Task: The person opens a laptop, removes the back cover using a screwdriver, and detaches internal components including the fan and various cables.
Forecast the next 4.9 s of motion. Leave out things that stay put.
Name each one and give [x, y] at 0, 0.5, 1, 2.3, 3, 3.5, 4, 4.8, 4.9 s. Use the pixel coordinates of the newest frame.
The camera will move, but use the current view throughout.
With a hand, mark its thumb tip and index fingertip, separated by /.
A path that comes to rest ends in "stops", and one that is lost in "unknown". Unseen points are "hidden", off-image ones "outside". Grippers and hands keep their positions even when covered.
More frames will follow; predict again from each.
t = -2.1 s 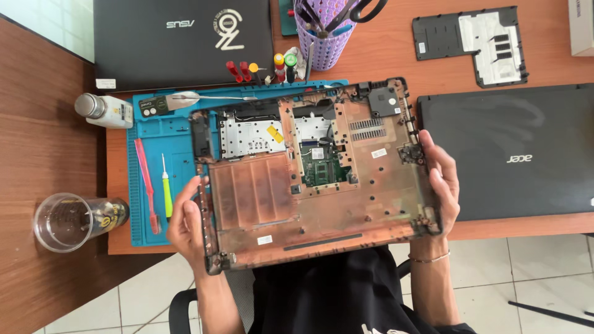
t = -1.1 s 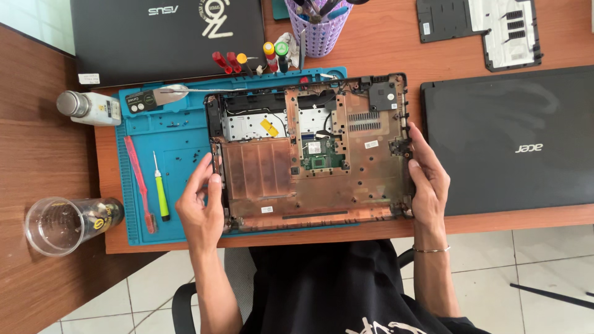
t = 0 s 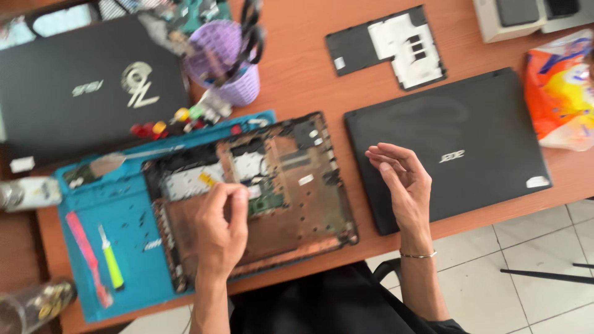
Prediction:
copper-lined laptop bottom cover: [252, 202] [252, 202] [252, 202] [252, 202] [252, 202] [252, 202] [257, 203] [288, 201] [304, 196]
black L-shaped access panel with foil: [392, 46] [392, 46] [379, 48] [292, 168] [270, 204] [276, 208] [379, 29] stops
left hand: [243, 191]/[246, 192] [352, 91]/[346, 69] [342, 57]/[317, 34] [220, 191]/[207, 165] [196, 220]/[186, 203] [192, 221]/[185, 205] [164, 237]/[152, 223] [193, 234]/[189, 217] [206, 226]/[204, 209]
right hand: [383, 163]/[380, 146] [454, 82]/[456, 62] [438, 56]/[454, 29] [353, 164]/[346, 145] [309, 201]/[313, 193] [313, 198]/[319, 191] [345, 179]/[347, 149] [379, 182]/[378, 151] [398, 181]/[397, 149]

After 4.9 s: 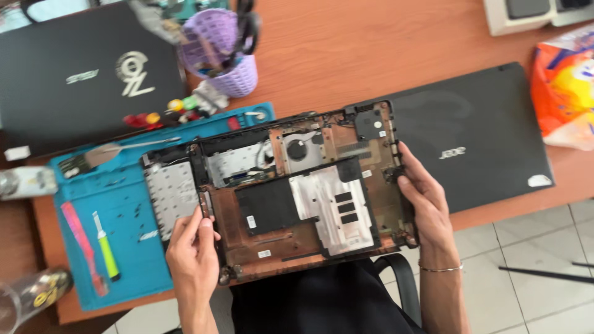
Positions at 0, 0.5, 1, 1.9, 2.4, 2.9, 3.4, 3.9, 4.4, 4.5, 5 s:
copper-lined laptop bottom cover: [304, 192] [383, 134] [395, 43] [380, 8] [377, 33] stops
laptop with exposed motherboard: [237, 167] [237, 167] [237, 167] [237, 167] [237, 167] [237, 167] [255, 200] [262, 198] [258, 201] [259, 202] [256, 194]
left hand: [207, 221]/[204, 204] [284, 140]/[285, 124] [311, 68]/[303, 45] [310, 33]/[292, 16] [320, 79]/[316, 55] [200, 197]/[201, 195] [168, 240]/[159, 223] [131, 262]/[134, 249] [163, 253]/[162, 236] [166, 250]/[167, 235] [174, 240]/[174, 235]
right hand: [399, 178]/[399, 146] [483, 126]/[487, 97] [484, 12]/outside outside [471, 23]/outside [365, 151]/[359, 129] [334, 190]/[340, 157] [336, 187]/[340, 158] [339, 187]/[342, 156] [339, 188]/[342, 158] [337, 179]/[344, 154]

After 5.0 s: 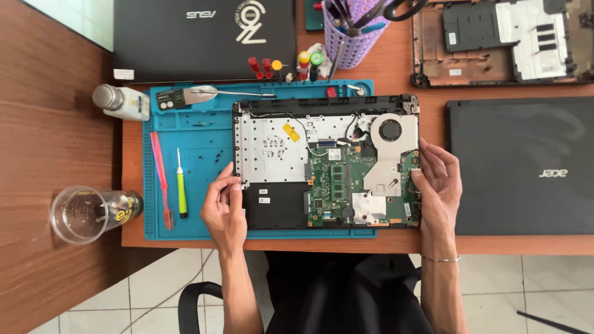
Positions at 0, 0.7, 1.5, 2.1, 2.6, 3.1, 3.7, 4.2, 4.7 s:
left hand: [237, 185]/[238, 181] [315, 160]/[314, 149] [324, 155]/[321, 149] [326, 154]/[323, 149] [322, 156]/[321, 150] [321, 156]/[320, 151] [323, 156]/[320, 152] [321, 157]/[318, 153] [318, 155]/[314, 149]
right hand: [414, 171]/[430, 148] [363, 165]/[366, 140] [340, 165]/[336, 150] [341, 164]/[337, 150] [340, 164]/[336, 148] [340, 164]/[336, 150] [339, 164]/[336, 150] [338, 164]/[336, 150] [336, 164]/[332, 147]

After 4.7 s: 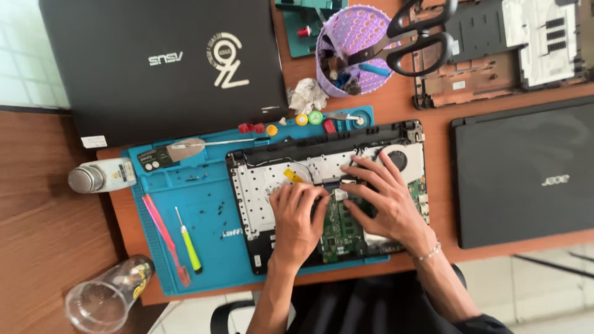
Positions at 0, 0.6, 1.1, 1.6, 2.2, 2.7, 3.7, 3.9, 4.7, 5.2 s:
left hand: [327, 196]/[322, 193] [321, 196]/[318, 192] [331, 202]/[328, 199] [327, 206]/[324, 205] [296, 215]/[293, 214] [312, 208]/[311, 206] [286, 199]/[287, 196] stops
right hand: [346, 201]/[341, 187] [344, 199]/[338, 186] [348, 208]/[343, 193] [352, 207]/[348, 192] [357, 200]/[354, 183] [343, 207]/[339, 186] [312, 178]/[309, 168] [307, 175]/[307, 167] [301, 167]/[302, 162] [299, 176]/[300, 170]

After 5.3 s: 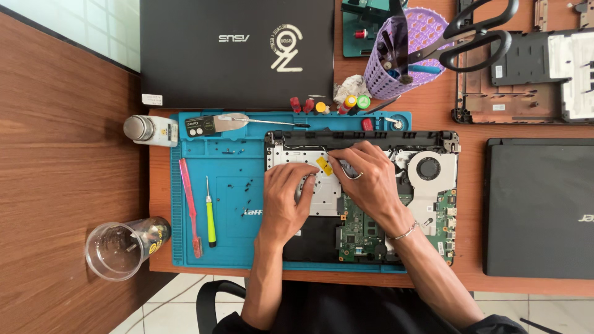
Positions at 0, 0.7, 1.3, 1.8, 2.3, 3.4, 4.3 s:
thin white antenna cable: [339, 162] [332, 169] [345, 164] [338, 161] [334, 164] [331, 159] [309, 174]
left hand: [313, 178]/[315, 173] [314, 179]/[317, 173] [315, 178]/[318, 173] [313, 178]/[317, 173] [306, 175]/[308, 170] [306, 174]/[306, 155] [294, 170]/[289, 156]
right hand: [331, 161]/[334, 155] [327, 163]/[330, 158] [329, 155]/[330, 149] [326, 159]/[328, 155] [322, 165]/[324, 162] [320, 161]/[322, 156] [310, 179]/[312, 173]

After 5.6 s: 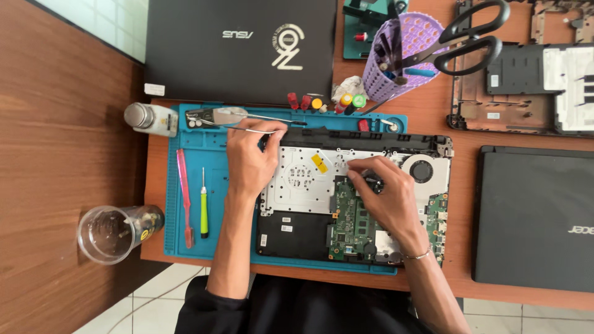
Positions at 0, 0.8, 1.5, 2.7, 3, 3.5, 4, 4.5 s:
thin white antenna cable: [255, 131] [236, 154] [275, 192] [305, 143] stops
left hand: [282, 131]/[282, 128] [268, 144]/[269, 139] [282, 205]/[279, 194] [368, 185]/[368, 172] [365, 185]/[371, 177] [371, 191]/[376, 180] stops
right hand: [350, 174]/[350, 164] [348, 176]/[348, 166] [357, 175]/[356, 166] [393, 193]/[399, 172] [390, 194]/[392, 180] [389, 193]/[388, 183] stops

